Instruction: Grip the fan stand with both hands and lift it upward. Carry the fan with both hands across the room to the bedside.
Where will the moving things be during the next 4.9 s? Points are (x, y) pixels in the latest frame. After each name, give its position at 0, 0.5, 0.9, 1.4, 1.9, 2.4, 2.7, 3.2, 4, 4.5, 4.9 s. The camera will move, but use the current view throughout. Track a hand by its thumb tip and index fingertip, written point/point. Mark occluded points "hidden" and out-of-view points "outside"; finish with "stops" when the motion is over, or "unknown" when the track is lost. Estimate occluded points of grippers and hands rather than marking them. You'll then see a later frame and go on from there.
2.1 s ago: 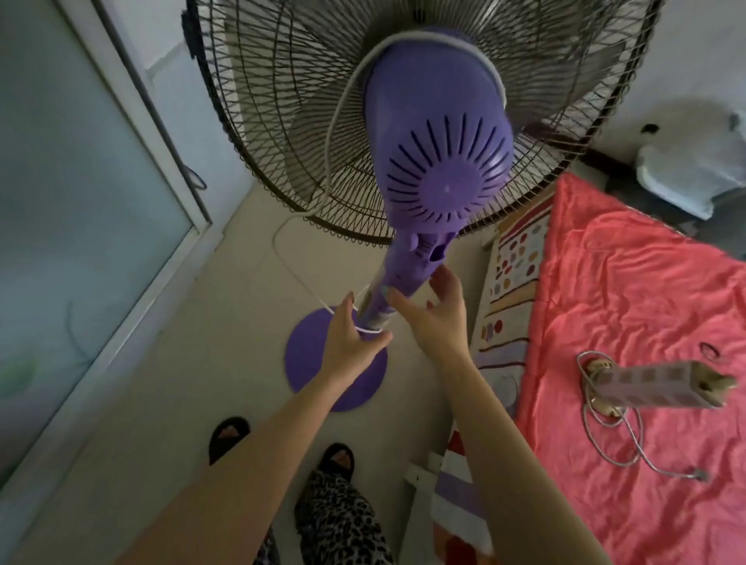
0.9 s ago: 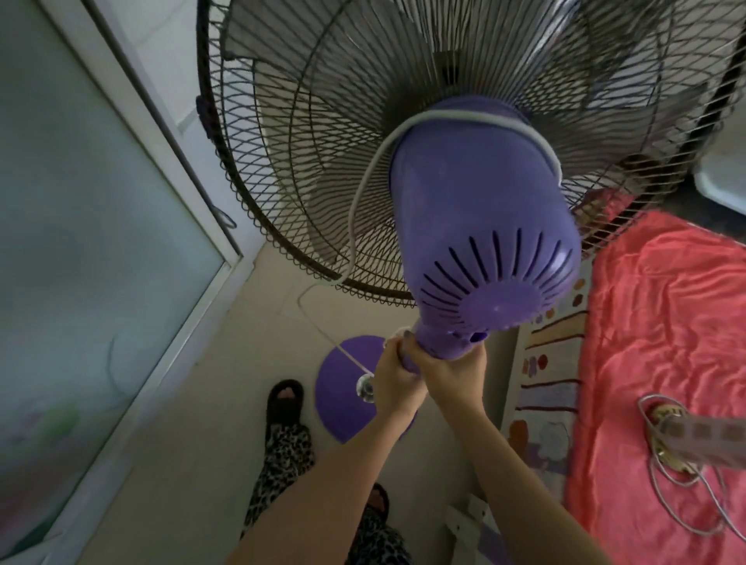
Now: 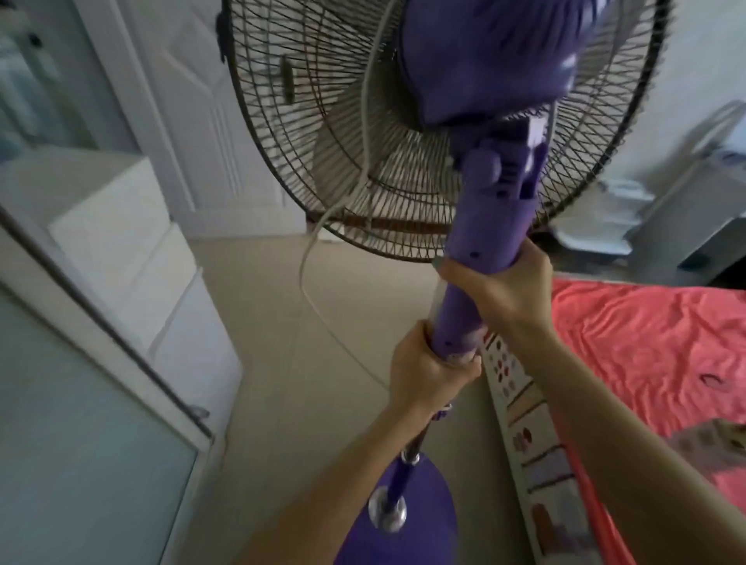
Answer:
purple pedestal fan: (495, 163) outside outside outside outside outside outside outside outside outside outside
left hand: (478, 352)/(444, 346) (485, 157)/(457, 125) (451, 148)/(431, 110) (480, 132)/(463, 119) (548, 96)/(541, 81) (585, 87)/(584, 70) (584, 65)/(577, 63) (594, 57)/(592, 54) (632, 62)/(634, 60) (653, 60)/(655, 61) (685, 68)/(686, 71)
right hand: (439, 254)/(471, 248) outside outside (465, 5)/(484, 22) outside outside outside outside outside/(669, 2) outside/(695, 7) (715, 10)/(732, 20)

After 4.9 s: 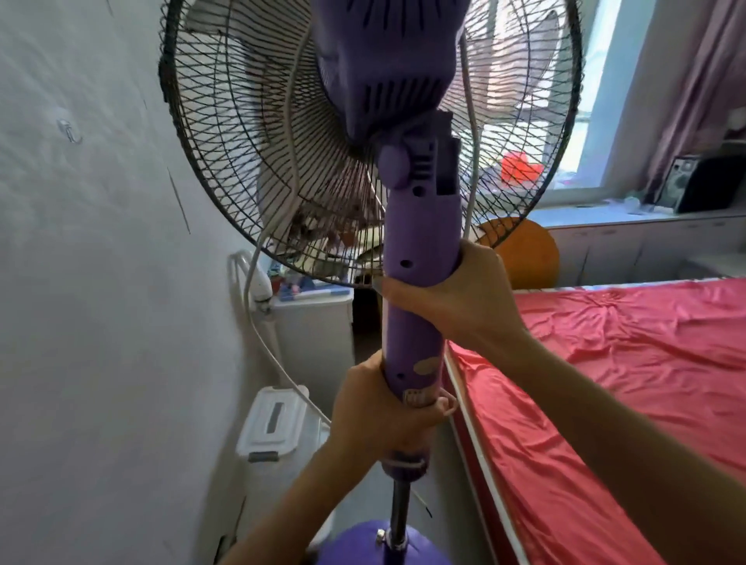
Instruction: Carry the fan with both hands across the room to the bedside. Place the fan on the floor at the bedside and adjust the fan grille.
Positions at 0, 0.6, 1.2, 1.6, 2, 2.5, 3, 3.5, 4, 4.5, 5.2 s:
purple pedestal fan: (420, 181) (428, 151) (391, 173) (397, 207) (402, 245) (398, 270) (384, 296) (387, 296) (390, 300) (392, 301) (380, 287)
left hand: (450, 404)/(415, 386) (435, 300)/(413, 294) (410, 276)/(398, 275) (415, 296)/(403, 296) (418, 323)/(406, 321) (411, 348)/(400, 344) (401, 365)/(391, 359) (401, 363)/(391, 358) (400, 366)/(392, 360) (399, 366)/(393, 358) (370, 330)/(368, 322)
right hand: (379, 278)/(408, 268) (402, 213)/(416, 208) (378, 212)/(396, 212) (387, 246)/(402, 240) (394, 280)/(406, 275) (389, 306)/(400, 301) (378, 329)/(387, 319) (380, 329)/(390, 325) (383, 333)/(393, 333) (382, 333)/(393, 332) (414, 320)/(410, 303)

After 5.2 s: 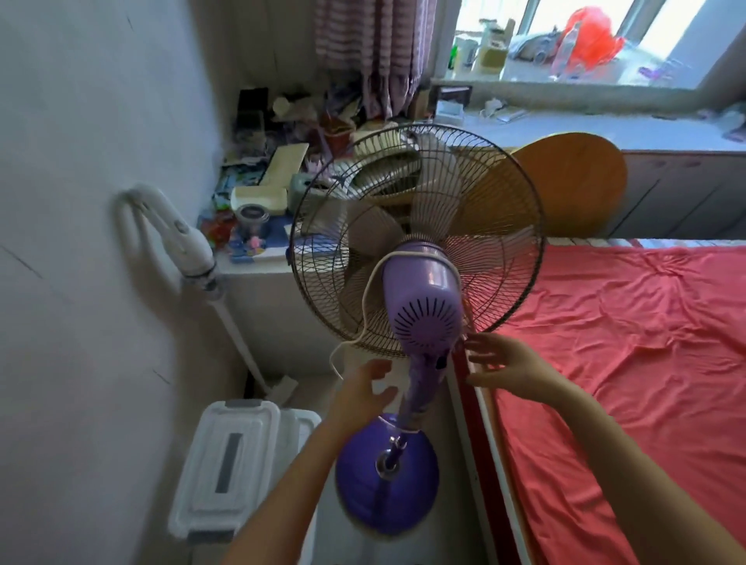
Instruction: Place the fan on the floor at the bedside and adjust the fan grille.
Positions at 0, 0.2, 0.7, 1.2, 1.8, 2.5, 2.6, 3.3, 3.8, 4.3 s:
purple pedestal fan: (424, 340) (424, 340) (424, 340) (425, 323) (422, 326) (425, 340) (424, 342) (425, 336) stops
left hand: (390, 388)/(384, 364) (385, 362)/(380, 336) (370, 288)/(363, 258) (376, 223)/(333, 158) (381, 243)/(312, 153) (367, 251)/(302, 181) (365, 251)/(302, 190) (360, 242)/(309, 181) (387, 244)/(390, 220) (394, 264)/(399, 258)
right hand: (474, 385)/(466, 342) (493, 357)/(485, 308) (502, 290)/(502, 230) (489, 214)/(534, 147) (474, 244)/(532, 165) (472, 252)/(521, 169) (471, 251)/(519, 168) (474, 249)/(521, 168) (460, 220)/(464, 195) (442, 264)/(436, 262)

